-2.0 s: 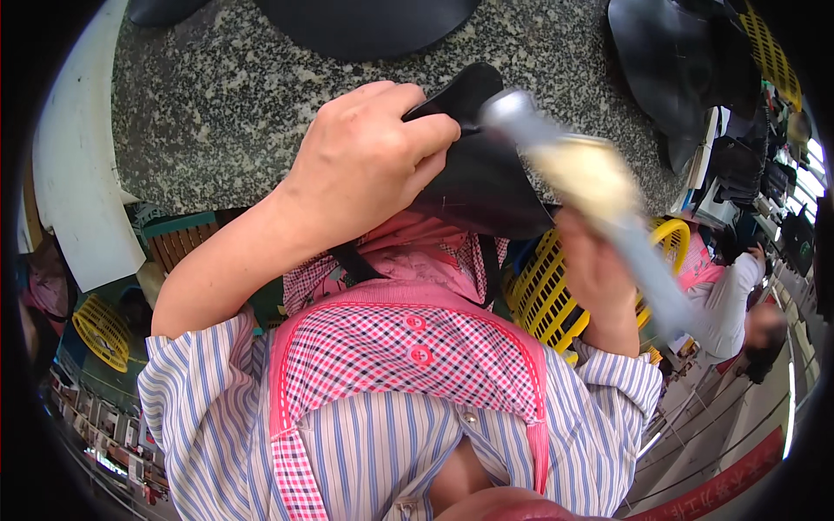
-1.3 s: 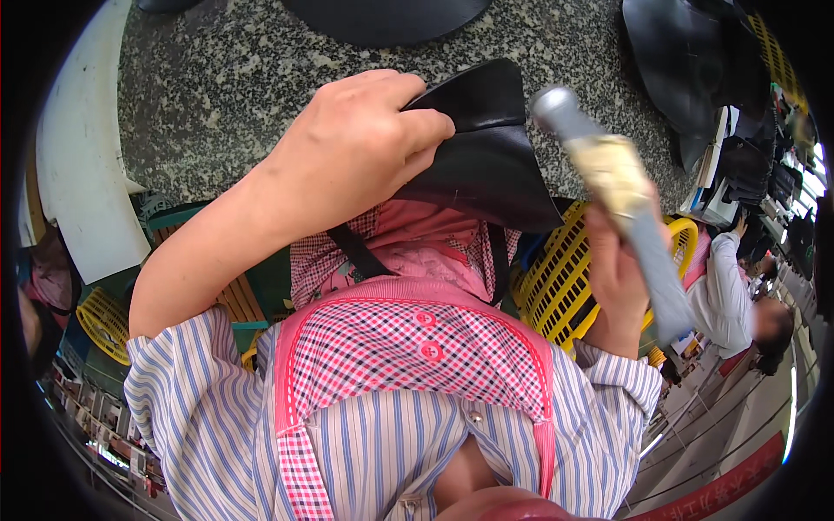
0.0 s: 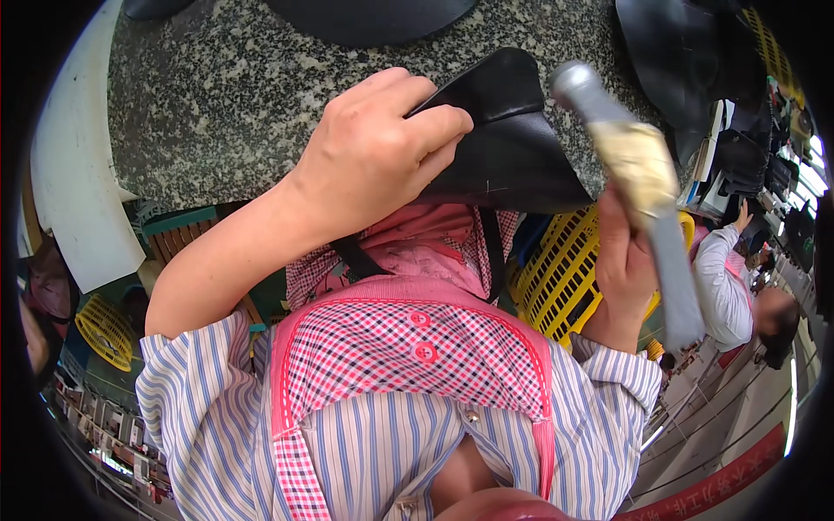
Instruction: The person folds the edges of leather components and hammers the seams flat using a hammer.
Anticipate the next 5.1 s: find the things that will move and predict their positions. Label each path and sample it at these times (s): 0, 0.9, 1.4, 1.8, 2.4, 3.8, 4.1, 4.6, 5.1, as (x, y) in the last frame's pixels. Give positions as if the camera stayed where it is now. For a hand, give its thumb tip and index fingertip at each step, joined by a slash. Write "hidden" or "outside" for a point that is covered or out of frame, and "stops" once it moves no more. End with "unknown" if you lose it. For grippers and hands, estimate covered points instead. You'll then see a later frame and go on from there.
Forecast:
hammer with taped head: (636, 176) (535, 216) (553, 170) (528, 206) (532, 165) (499, 193) (509, 170) (501, 114) (518, 131)
black leather piece: (495, 143) (485, 140) (468, 143) (472, 141) (458, 141) (461, 127) (456, 122) (448, 129) (436, 128)
left hand: (445, 135)/(466, 120) (402, 166)/(444, 135) (411, 151)/(444, 126) (387, 168)/(435, 132) (408, 137)/(437, 113) (405, 122)/(412, 106) (400, 99)/(397, 86) (401, 99)/(403, 85) (380, 134)/(381, 96)
right hand: (578, 192)/(601, 178) (538, 228)/(549, 220) (558, 189)/(564, 173) (532, 222)/(545, 213) (545, 182)/(559, 172) (507, 215)/(529, 203) (527, 194)/(550, 191) (528, 155)/(535, 143) (525, 157)/(537, 153)

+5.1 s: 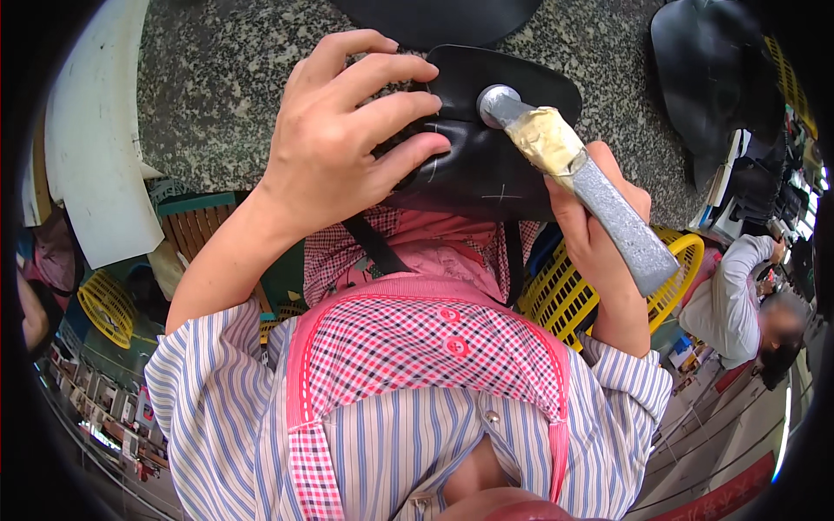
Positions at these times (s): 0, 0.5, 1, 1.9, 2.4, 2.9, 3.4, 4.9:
hammer with taped head: (553, 146) (514, 231) (523, 216) (518, 213) (532, 145) (531, 149) (520, 123) (682, 200)
black leather piece: (480, 137) (477, 166) (482, 166) (495, 149) (482, 140) (473, 136) (478, 140) (551, 179)
left hand: (424, 136)/(431, 99) (419, 138)/(428, 117) (417, 164)/(428, 144) (432, 105)/(458, 30) (422, 109)/(435, 84) (423, 139)/(433, 92) (420, 143)/(471, 13) (488, 186)/(523, 186)
right hand: (557, 171)/(568, 169) (523, 232)/(543, 217) (522, 224)/(545, 211) (522, 223)/(545, 210) (545, 174)/(556, 172) (556, 182)/(580, 164) (554, 166)/(557, 148) (604, 209)/(617, 109)

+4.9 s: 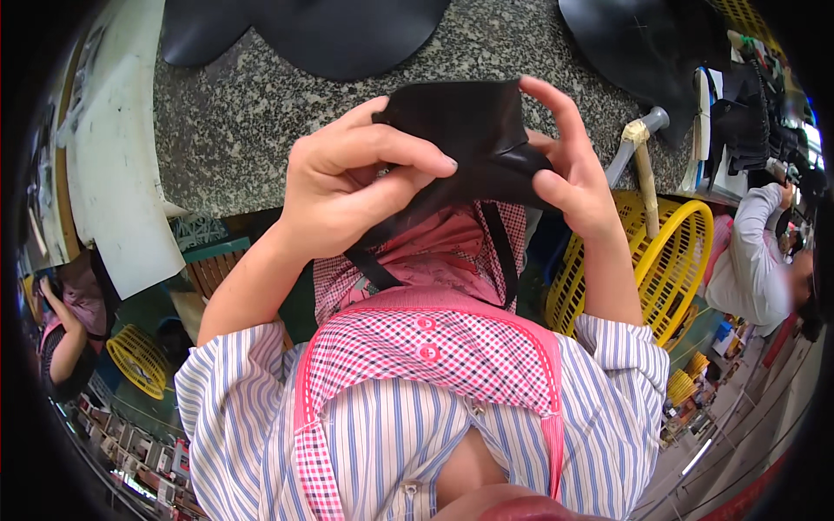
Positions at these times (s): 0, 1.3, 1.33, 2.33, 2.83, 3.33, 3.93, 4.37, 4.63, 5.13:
hammer with taped head: (640, 150) (640, 150) (640, 150) (640, 150) (640, 150) (644, 151) (539, 198) (542, 195) (544, 198) (548, 189)
black leather piece: (456, 150) (476, 174) (474, 175) (632, 80) (626, 46) stops
black leather piece: (349, 26) (349, 26) (349, 26) (349, 26) (378, 8) (461, 155) (469, 173) (473, 174) (478, 176) (477, 168)
left hand: (421, 176)/(446, 166) (438, 160)/(427, 157) (435, 160)/(424, 155) outside (370, 30)/outside (417, 171)/(441, 137) (442, 151)/(452, 129) (452, 173)/(482, 136) (462, 139)/(479, 114) (469, 124)/(483, 111)
right hand: (539, 171)/(538, 83) (524, 152)/(528, 152) (523, 152)/(526, 151) (721, 83)/(732, 76) (585, 60)/(611, 30) (628, 144)/(657, 128) (556, 226)/(560, 202) (542, 222)/(545, 206) (543, 228)/(545, 209) (551, 218)/(554, 196)

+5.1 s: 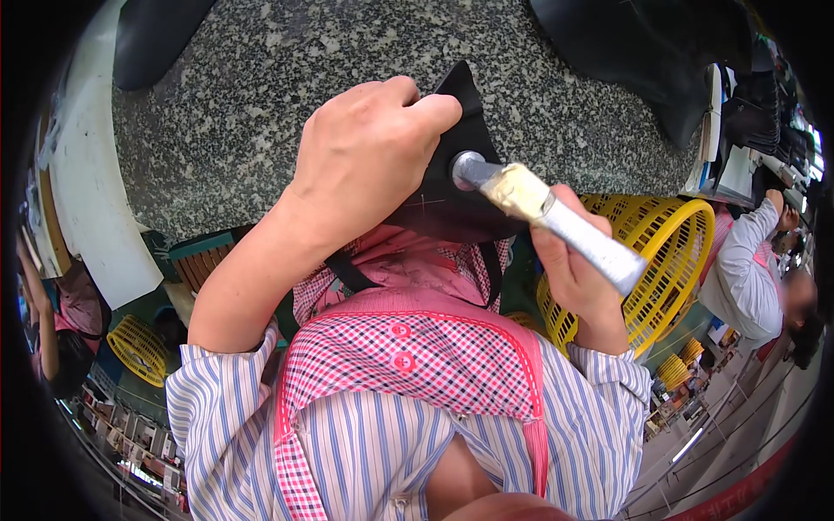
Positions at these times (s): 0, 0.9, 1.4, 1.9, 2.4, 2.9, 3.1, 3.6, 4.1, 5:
hammer with taped head: (523, 195) (530, 108) (499, 134) (507, 204) (547, 156) (482, 192) (486, 210) (595, 166) (476, 207) (450, 136)
black leather piece: (443, 169) (442, 165) (442, 165) (439, 170) (436, 157) (431, 159) (441, 169) (437, 147) (426, 159) (420, 152)
left hand: (430, 122)/(445, 107) (389, 158)/(415, 142) (391, 156)/(414, 133) (376, 186)/(408, 159) (379, 159)/(389, 139) (382, 166)/(394, 146) (365, 197)/(386, 176) (370, 156)/(380, 136) (359, 171)/(379, 148) (363, 154)/(374, 134)
right hand: (526, 228)/(529, 203) (548, 146)/(554, 131) (539, 158)/(543, 143) (500, 222)/(527, 213) (536, 194)/(548, 173) (492, 208)/(513, 192) (492, 228)/(510, 210) (519, 168)/(528, 143) (491, 221)/(505, 205) (473, 166)/(495, 154)

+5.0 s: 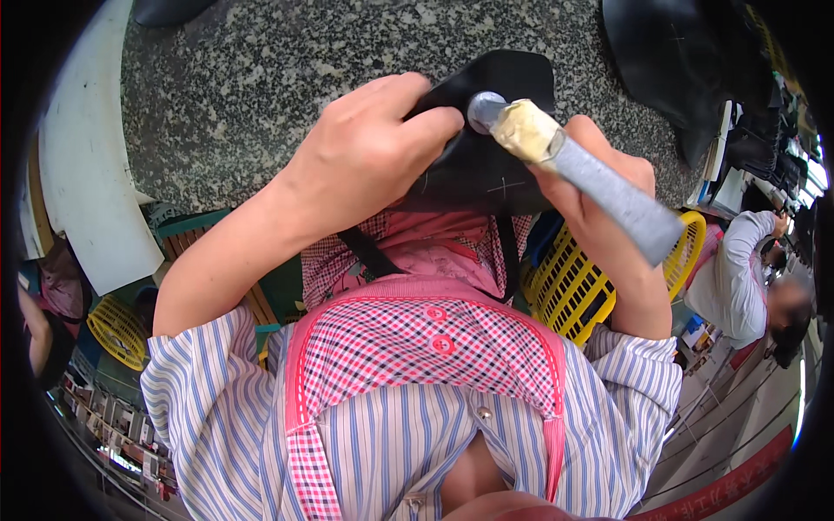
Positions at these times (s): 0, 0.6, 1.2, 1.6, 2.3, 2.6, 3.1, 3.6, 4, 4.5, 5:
hammer with taped head: (532, 135) (567, 101) (530, 135) (536, 125) (537, 121) (656, 82) (536, 67) (543, 72) (560, 115) (614, 130) (627, 121)
left hand: (433, 136)/(455, 118) (433, 119)/(440, 107) (407, 137)/(418, 116) (414, 134)/(421, 96) (417, 131)/(416, 99) (417, 135)/(403, 109) (417, 154)/outside (416, 156)/outside (458, 177)/(492, 147) (444, 182)/(484, 150) (443, 177)/(476, 156)
right hand: (544, 168)/(567, 160) (558, 133)/(582, 135) (534, 156)/(560, 155) (533, 151)/(557, 149) (550, 141)/(555, 118) (575, 111)/(580, 87) (531, 123)/(537, 106) (545, 134)/(553, 100) (551, 142)/(570, 135) (595, 155)/(613, 157) (592, 156)/(596, 145)

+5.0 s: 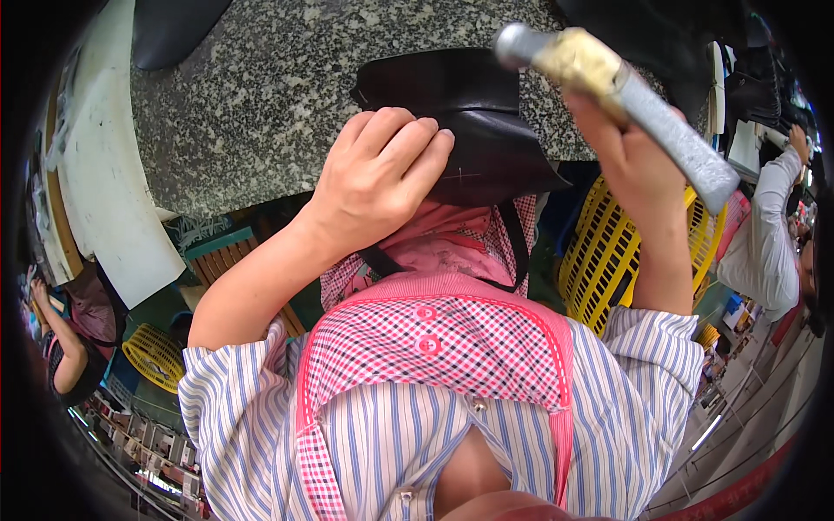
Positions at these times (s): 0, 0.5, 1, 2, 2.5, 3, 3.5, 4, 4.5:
hammer with taped head: (584, 68) (651, 115) (662, 124) (662, 124) (662, 124) (662, 124) (662, 124) (663, 154) (546, 169)
black leather piece: (453, 124) (455, 141) (442, 132) (464, 149) (461, 144) outside (623, 16) stops
black leather piece: (173, 26) (173, 26) (173, 26) (173, 26) (173, 26) outside (432, 160) (481, 146) (473, 148)
left hand: (423, 163)/(446, 136) (402, 135)/(432, 122) (406, 133)/(409, 95) (416, 142)/(405, 128) (433, 140)/(414, 132) (243, 33)/outside (397, 145)/(429, 86) (434, 141)/(455, 102) (435, 137)/(462, 97)
right hand: (557, 111)/(558, 99) (648, 124)/(666, 118) (511, 169)/(502, 97) (538, 125)/(544, 114) (537, 107)/(540, 90) (687, 30)/(714, 21) (494, 143)/(494, 85) (635, 185)/(637, 171) (553, 212)/(560, 190)

